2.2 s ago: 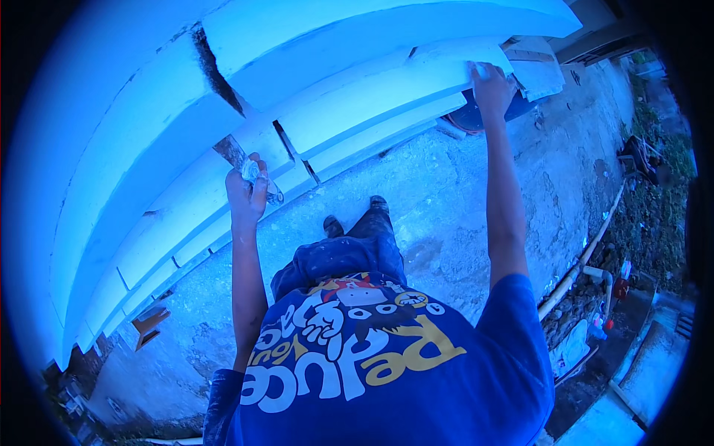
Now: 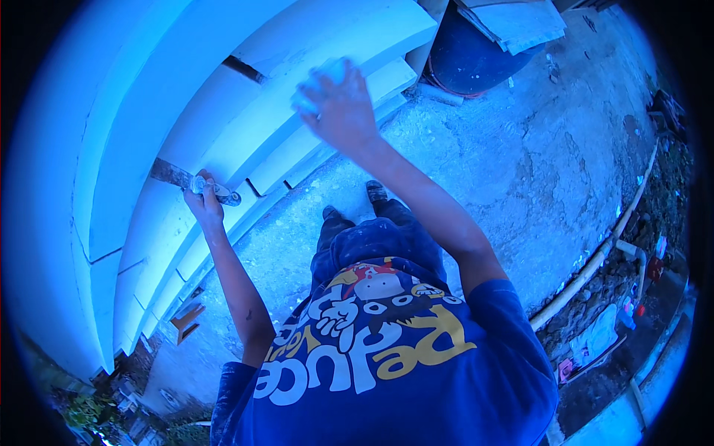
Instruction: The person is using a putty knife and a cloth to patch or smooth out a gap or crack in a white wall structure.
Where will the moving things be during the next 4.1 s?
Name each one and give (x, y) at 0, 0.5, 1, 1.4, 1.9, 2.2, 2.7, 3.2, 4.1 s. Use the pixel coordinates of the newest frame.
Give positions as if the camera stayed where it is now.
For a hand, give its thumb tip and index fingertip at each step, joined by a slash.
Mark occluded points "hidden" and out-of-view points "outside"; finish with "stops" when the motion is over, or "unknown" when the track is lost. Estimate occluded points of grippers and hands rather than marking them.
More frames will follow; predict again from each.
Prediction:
metal putty knife: (195, 184) (197, 187) (202, 184) (202, 183) (205, 183) (207, 192) (212, 190) (224, 183) (204, 197)
folded pale sandpaper sheet: (321, 85) (305, 96) (318, 91) (401, 40) (412, 34) (276, 133) (253, 149) (264, 137) (355, 75)
left hand: (209, 178)/(209, 172) (211, 182)/(209, 173) (215, 179)/(209, 170) (213, 178)/(207, 170) (214, 180)/(212, 171) (219, 188)/(215, 172) (223, 190)/(221, 173) (235, 190)/(238, 171) (213, 208)/(214, 204)
right hand: (303, 110)/(306, 87) (288, 127)/(289, 106) (297, 117)/(294, 94) (368, 55)/(376, 41) (396, 36)/(410, 29) (266, 160)/(265, 137) (247, 180)/(245, 162) (258, 154)/(257, 135) (328, 81)/(347, 65)

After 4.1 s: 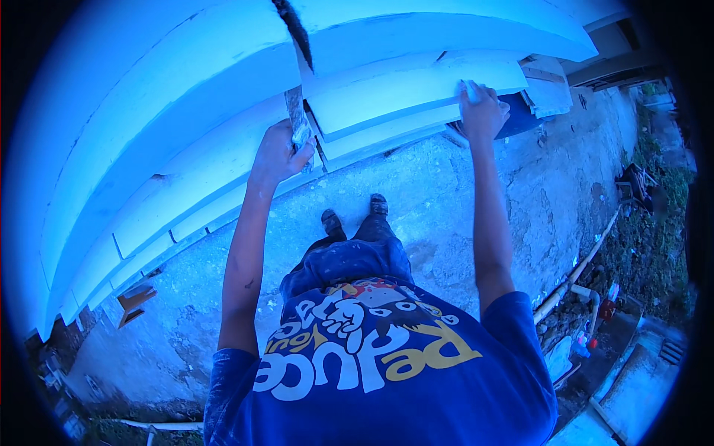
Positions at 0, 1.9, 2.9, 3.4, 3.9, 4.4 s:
metal putty knife: (301, 129) (298, 128) (297, 130) (295, 130) (292, 127) (286, 131)
folded pale sandpaper sheet: (474, 91) (450, 95) (448, 79) (383, 94) (450, 89) (458, 88)
right hand: (455, 87)/(467, 83) (425, 98)/(435, 91) (423, 78)/(436, 72) (367, 104)/(372, 89) (427, 85)/(440, 79) (435, 87)/(446, 79)

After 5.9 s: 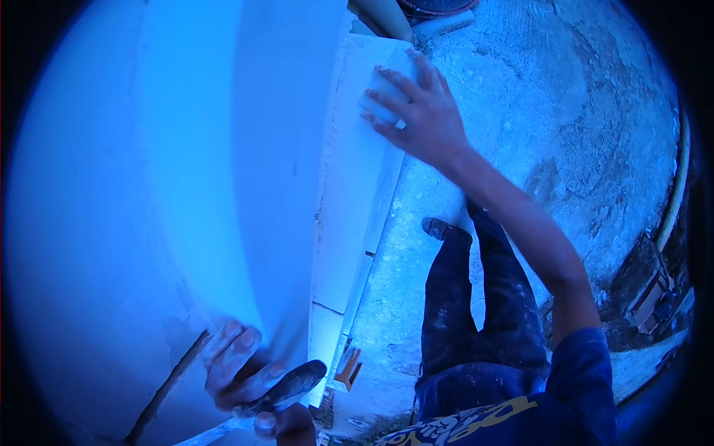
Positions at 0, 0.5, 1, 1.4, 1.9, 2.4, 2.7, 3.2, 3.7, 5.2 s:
metal putty knife: (248, 416) (252, 410) (248, 410) (304, 418) (325, 305) (325, 275) (324, 280) stops
folded pale sandpaper sheet: (390, 87) (381, 162) (379, 189) (378, 186) (393, 118) (404, 108) (403, 96) (380, 121) (360, 169) (386, 104)
left hand: (306, 286)/(299, 262) (298, 326)/(291, 303) (277, 382)/(274, 359) outside/(305, 425) (334, 288)/(335, 278) (344, 266)/(338, 266) stops
right hand: (375, 137)/(367, 119) (376, 199)/(364, 184) (381, 206)/(372, 190) (373, 211)/(361, 194) (391, 143)/(381, 128) (391, 144)/(383, 127) (396, 131)/(387, 112) (380, 156)/(366, 146) (373, 189)/(358, 176) (389, 124)/(375, 111)

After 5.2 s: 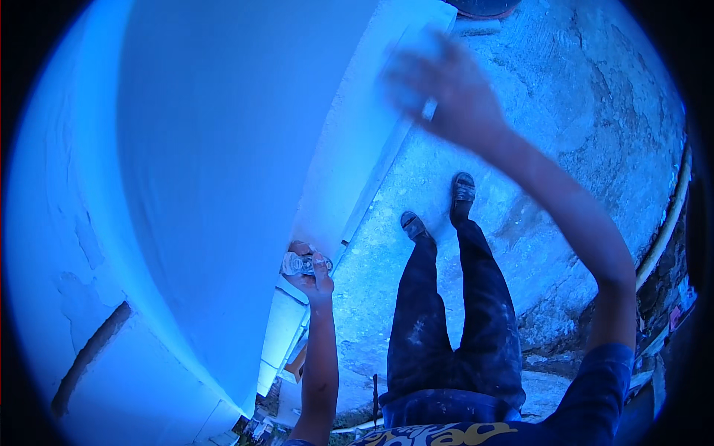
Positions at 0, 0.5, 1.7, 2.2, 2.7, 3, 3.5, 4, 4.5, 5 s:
metal putty knife: (293, 264) (300, 252) (294, 290) (282, 286) (276, 285) (277, 286) (279, 282) stops
folded pale sandpaper sheet: (413, 67) (400, 54) (395, 123) (343, 246) (358, 198) (333, 233) (357, 144) (346, 159) (330, 222) (363, 132)
left hand: (321, 252)/(311, 252) (319, 244)/(313, 243) (302, 286)/(300, 282) (303, 283)/(298, 282) stops
right hand: (409, 90)/(398, 70) (382, 96)/(375, 74) (370, 159)/(355, 141) (351, 267)/(335, 254) (354, 230)/(344, 222) (340, 254)/(328, 245) (340, 185)/(328, 170) (332, 203)/(323, 191) (337, 233)/(324, 222) (353, 170)/(348, 150)

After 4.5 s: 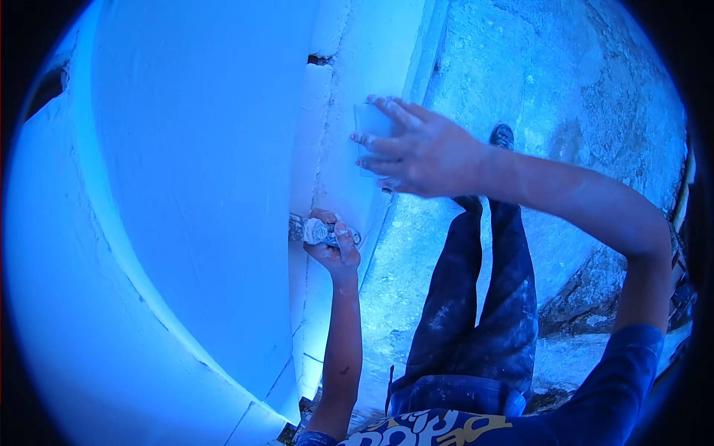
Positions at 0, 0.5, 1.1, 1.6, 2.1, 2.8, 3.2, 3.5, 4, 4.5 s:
metal putty knife: (316, 231) (321, 227) (315, 235) (316, 235) (324, 257) (325, 257) (328, 306) (327, 297) stops
folded pale sandpaper sheet: (376, 132) (397, 21) (360, 124) (373, 62) (370, 67) (396, 14) (362, 137) (354, 216) (370, 130) (345, 180)
left hand: (341, 221)/(336, 222) (347, 219)/(341, 222) (346, 225)/(336, 226) (343, 226)/(335, 225) (359, 240)/(350, 225) (356, 246)/(358, 238) (352, 298)/(345, 296) (339, 295)/(334, 290) (348, 294)/(338, 291) (350, 296)/(338, 293)
right hand: (387, 146)/(369, 132) (394, 63)/(384, 45) (377, 143)/(363, 130) (382, 98)/(366, 82) (382, 97)/(363, 77) (396, 48)/(380, 21) (367, 162)/(358, 144) (365, 227)/(344, 215) (358, 171)/(350, 154) (345, 210)/(338, 198)

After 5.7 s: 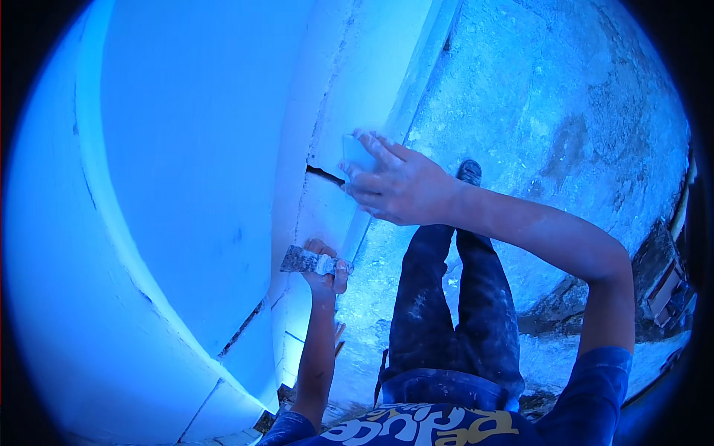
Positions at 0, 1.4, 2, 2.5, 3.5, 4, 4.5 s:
metal putty knife: (318, 263) (313, 266) (313, 266) (313, 262) (341, 252) (324, 199) (324, 168)
folded pale sandpaper sheet: (359, 156) (370, 129) (393, 70) (386, 113) (398, 231) (375, 184) (371, 162)
left hand: (348, 261)/(325, 262) (344, 260)/(329, 268) (344, 260)/(324, 268) (343, 259)/(325, 264) (360, 247)/(356, 233) (358, 199)/(347, 197) (354, 176)/(341, 173)
right hand: (375, 180)/(356, 164) (385, 150)/(366, 133) (378, 128)/(358, 96) (360, 154)/(379, 96) (387, 237)/(375, 225) (384, 184)/(393, 158) (371, 177)/(387, 144)

